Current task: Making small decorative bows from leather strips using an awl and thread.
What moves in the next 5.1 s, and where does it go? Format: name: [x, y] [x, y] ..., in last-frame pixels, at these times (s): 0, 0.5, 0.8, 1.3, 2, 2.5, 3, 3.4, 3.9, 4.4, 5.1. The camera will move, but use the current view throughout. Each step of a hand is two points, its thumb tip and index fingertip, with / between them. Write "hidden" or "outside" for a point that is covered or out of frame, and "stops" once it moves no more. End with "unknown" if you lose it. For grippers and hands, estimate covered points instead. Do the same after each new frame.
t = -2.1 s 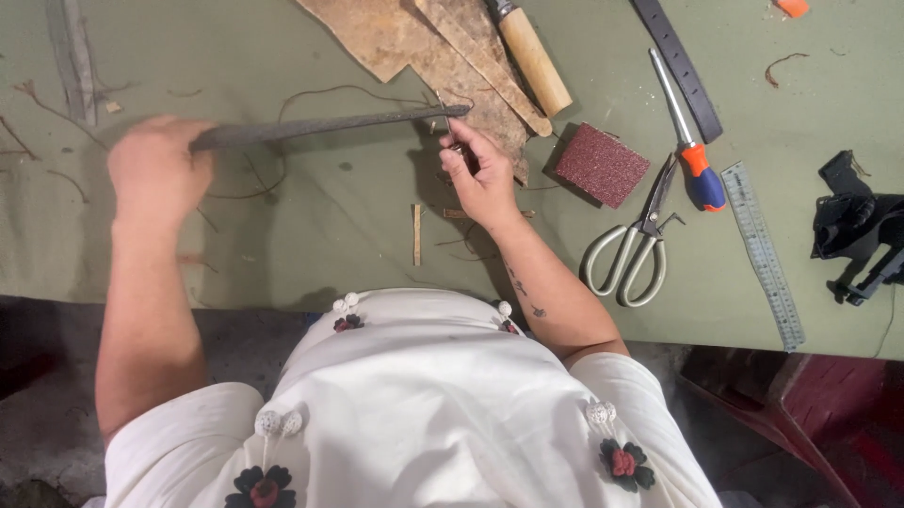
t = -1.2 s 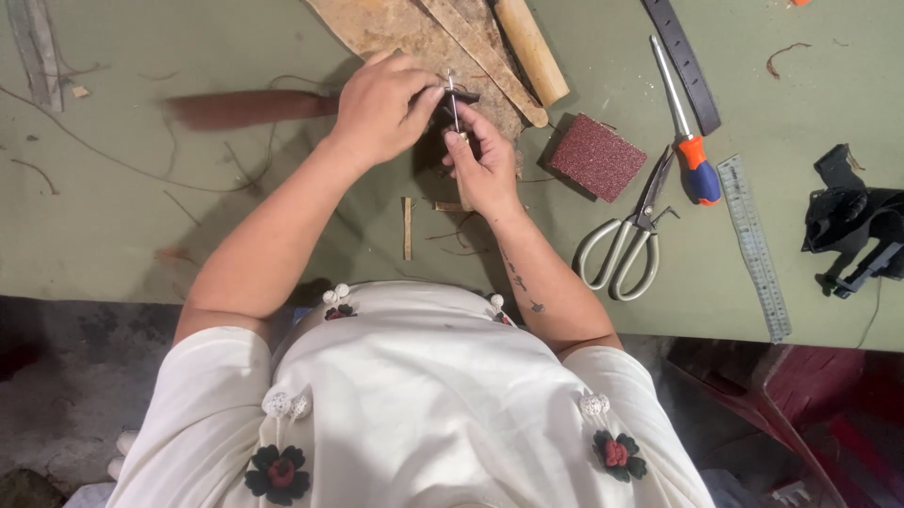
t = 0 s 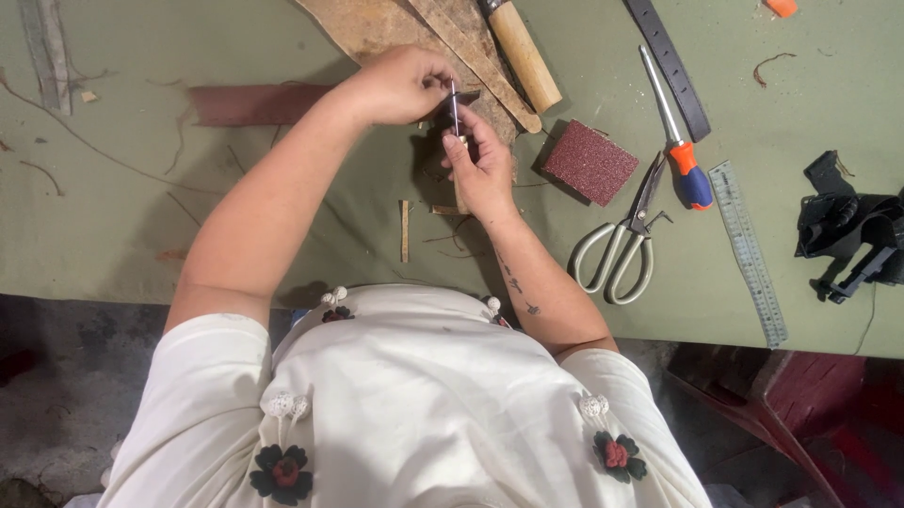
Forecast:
brown leather strip: [308, 102] [288, 100] [297, 99] [313, 101] [334, 106] [341, 105] [349, 107] [311, 104] [343, 102] stops
long brown thread: [141, 172] [140, 170] [145, 172] [142, 173] [179, 132] [166, 119] [200, 89] [224, 68] [224, 68] [243, 66] [242, 66]
left hand: [437, 86]/[456, 96] [441, 92]/[443, 104] [438, 83]/[441, 90] [432, 83]/[439, 100] [190, 21]/[193, 45] [111, 88]/[116, 51] outside [425, 94]/[429, 73] [449, 95]/[451, 86] [452, 82]/[453, 91] [451, 74]/[451, 83]
right hand: [446, 138]/[452, 106] [447, 137]/[451, 106] [449, 135]/[454, 104] [449, 136]/[453, 106] [456, 133]/[459, 103] [465, 130]/[468, 101] [472, 127]/[473, 102] [457, 129]/[466, 99] [453, 137]/[459, 101] [452, 133]/[462, 95] [460, 142]/[463, 87]

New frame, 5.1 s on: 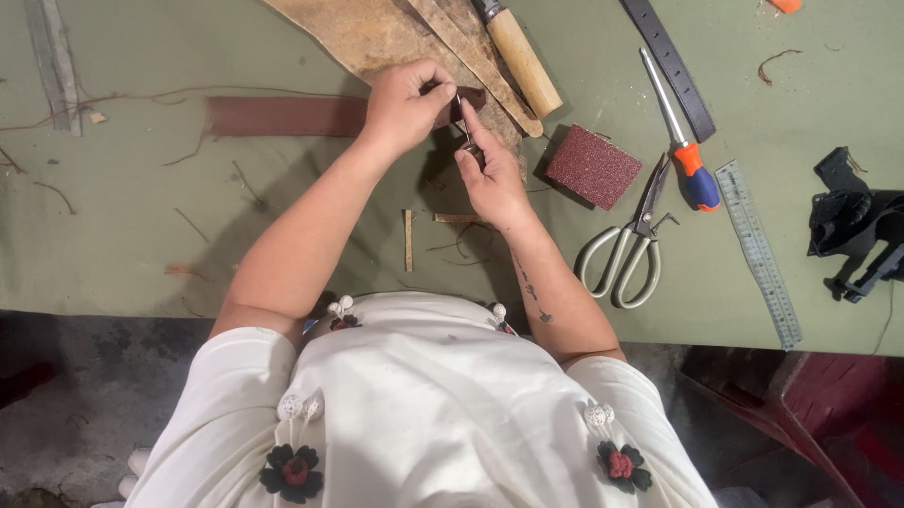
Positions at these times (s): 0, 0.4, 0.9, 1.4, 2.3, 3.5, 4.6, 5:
brown leather strip: [343, 116] [343, 116] [344, 117] [341, 116] [328, 114] [320, 148] [339, 148] [341, 145]
wooden-handled awl: [472, 150] [470, 151] [474, 154] [471, 152] [468, 159] [469, 144] [681, 198] [803, 282]
long brown thread: [247, 87] [248, 87] [247, 87] [247, 88] [239, 89] [242, 92] [582, 142] [742, 223]
left hand: [451, 87]/[452, 96] [451, 88]/[451, 98] [452, 87]/[454, 100] [450, 89]/[447, 99] [443, 95]/[435, 101] stops
right hand: [462, 153]/[463, 99] [462, 154]/[465, 101] [461, 158]/[464, 100] [461, 158]/[460, 104] [456, 165]/[454, 113] [459, 152]/[462, 118] [693, 178]/[725, 148] [851, 258]/[892, 252]

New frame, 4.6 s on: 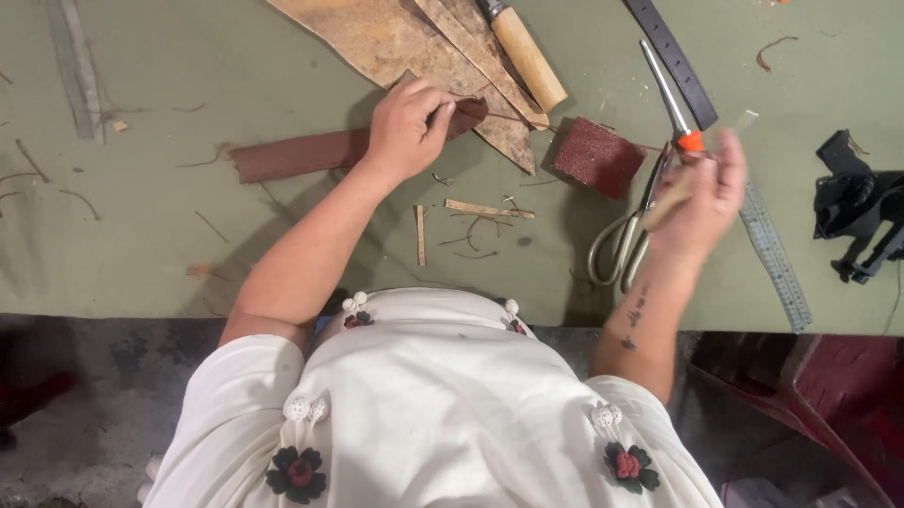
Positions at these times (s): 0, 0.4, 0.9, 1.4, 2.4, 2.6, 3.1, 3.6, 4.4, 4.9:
brown leather strip: [350, 147] [352, 144] [343, 142] [322, 139] [346, 137] [351, 135] [351, 135] [349, 141] [333, 144] [346, 157]
wooden-handled awl: [685, 183] [809, 261] [829, 300] [835, 324] [773, 214] [589, 173] [518, 172] [515, 176] [536, 168] [509, 122]
long brown thread: [586, 133] [747, 207] [689, 250] [626, 198] [674, 241] stops
left hand: [449, 101]/[453, 108] [446, 96]/[448, 104] [430, 80]/[433, 90] [405, 57]/[409, 50] [443, 103]/[442, 103] [460, 119]/[449, 100] [461, 126]/[456, 94] [452, 116]/[453, 110] [423, 85]/[419, 82] [442, 123]/[446, 131]
right hand: [696, 163]/[727, 133] [856, 236]/[896, 228] [891, 276]/outside outside [772, 183]/[820, 177] [574, 154]/[589, 129] [505, 176]/[513, 158] [501, 182]/[513, 165] [514, 168]/[521, 156] [476, 129]/[478, 123]

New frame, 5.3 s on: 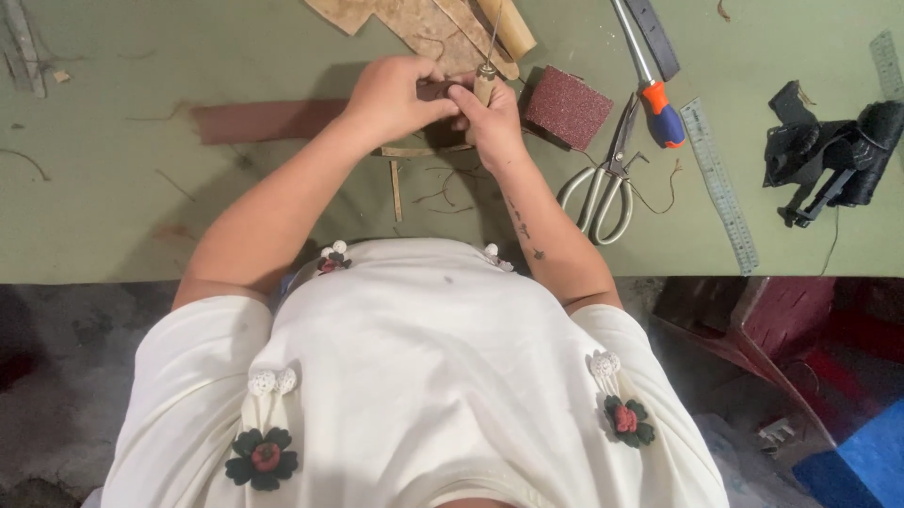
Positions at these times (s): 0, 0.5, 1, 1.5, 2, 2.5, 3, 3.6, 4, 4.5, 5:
brown leather strip: [325, 117] [268, 120] [264, 135] [441, 116] [470, 114] [483, 111] [443, 81] [448, 80] stops
wooden-handled awl: [486, 75] [480, 80] [485, 54] [467, 91] [498, 89] [507, 47] [409, 157] [409, 146] stops
long brown thread: [590, 158] [590, 158] [590, 158] [567, 157] [636, 203] [639, 203] [560, 155] stops
left hand: [456, 107]/[445, 94] [384, 118]/[397, 116] [412, 93]/[409, 97] [402, 58]/[379, 4] [383, 80]/[400, 32] [370, 67]/[386, 79] [355, 89]/[359, 94] [356, 89]/[360, 94] [364, 88]/[367, 90] [366, 86]/[375, 95] [371, 93]/[377, 96]
right hand: [452, 87]/[452, 84] [444, 94]/[445, 93] [450, 68]/[451, 57] [433, 113]/[442, 106] [464, 118]/[488, 126] [480, 80]/[475, 50] [404, 172]/[396, 134] [404, 158]/[400, 133] [406, 157]/[403, 131] [409, 156]/[407, 129] [411, 153]/[404, 117]

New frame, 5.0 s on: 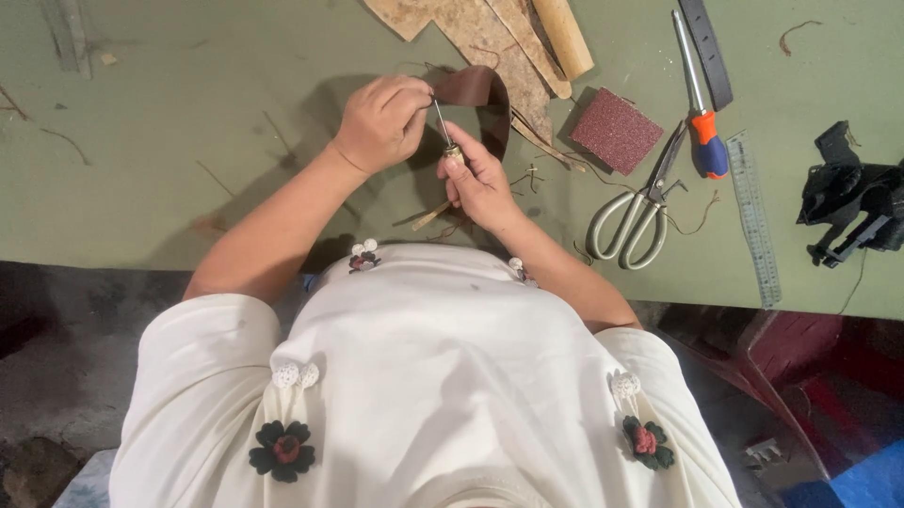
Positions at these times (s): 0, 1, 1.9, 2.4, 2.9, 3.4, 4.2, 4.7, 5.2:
brown leather strip: [496, 85] [497, 88] [505, 98] [488, 92] [484, 93] [486, 101] [472, 99] stops
wooden-handled awl: [452, 151] [449, 149] [474, 153] [472, 150] [466, 158] [469, 156] [467, 158] [470, 155] [469, 150]
left hand: [417, 99]/[424, 103] [427, 107]/[422, 120] [446, 131]/[451, 108] [444, 129]/[463, 112] [442, 127]/[442, 129] [445, 138]/[455, 119] [442, 136]/[450, 117] [441, 138]/[455, 116] [446, 118]/[441, 124]
right hand: [449, 161]/[446, 124] [443, 158]/[448, 114] [471, 155]/[461, 145] [473, 155]/[463, 133] [468, 164]/[456, 139] [468, 162]/[451, 141] [467, 164]/[451, 135] [469, 161]/[455, 130] [470, 160]/[458, 128]

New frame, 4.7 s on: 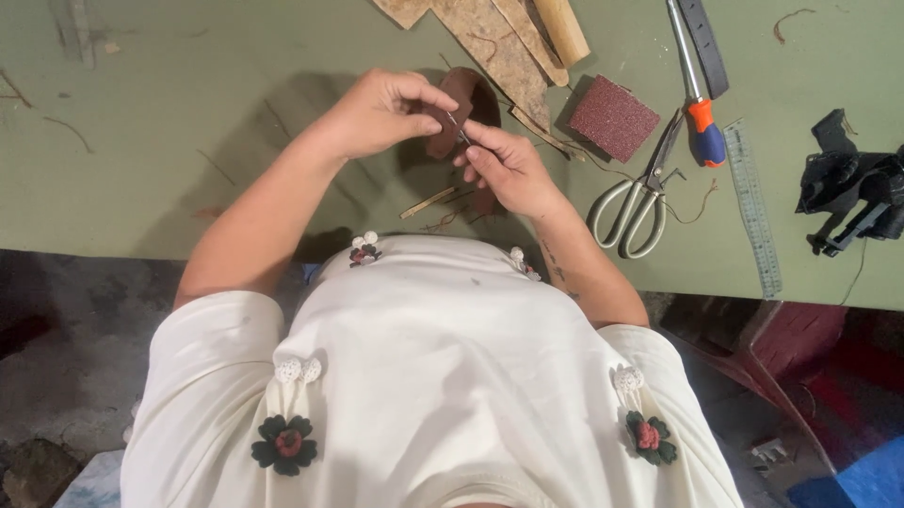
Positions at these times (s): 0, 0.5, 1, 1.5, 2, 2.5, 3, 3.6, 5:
brown leather strip: [473, 82] [474, 82] [482, 83] [499, 70] [502, 89] [513, 95] [489, 69] [469, 59] [509, 92]
wooden-handled awl: [469, 144] [468, 140] [463, 144] [471, 126] [468, 138] [464, 142] [456, 123] [491, 109] [452, 77]
left hand: [441, 128]/[454, 105] [445, 106]/[440, 112] [445, 104]/[437, 107] [463, 116]/[451, 94] [439, 96]/[446, 98] [441, 98]/[443, 100] [423, 66]/[428, 72] [404, 43]/[404, 52] [406, 51]/[405, 58]
right hand: [469, 150]/[454, 120] [470, 150]/[457, 118] [464, 154]/[449, 133] [464, 131]/[454, 114] [460, 149]/[459, 111] [452, 152]/[456, 112] [451, 127]/[444, 78] [464, 108]/[465, 104] [423, 73]/[424, 72]

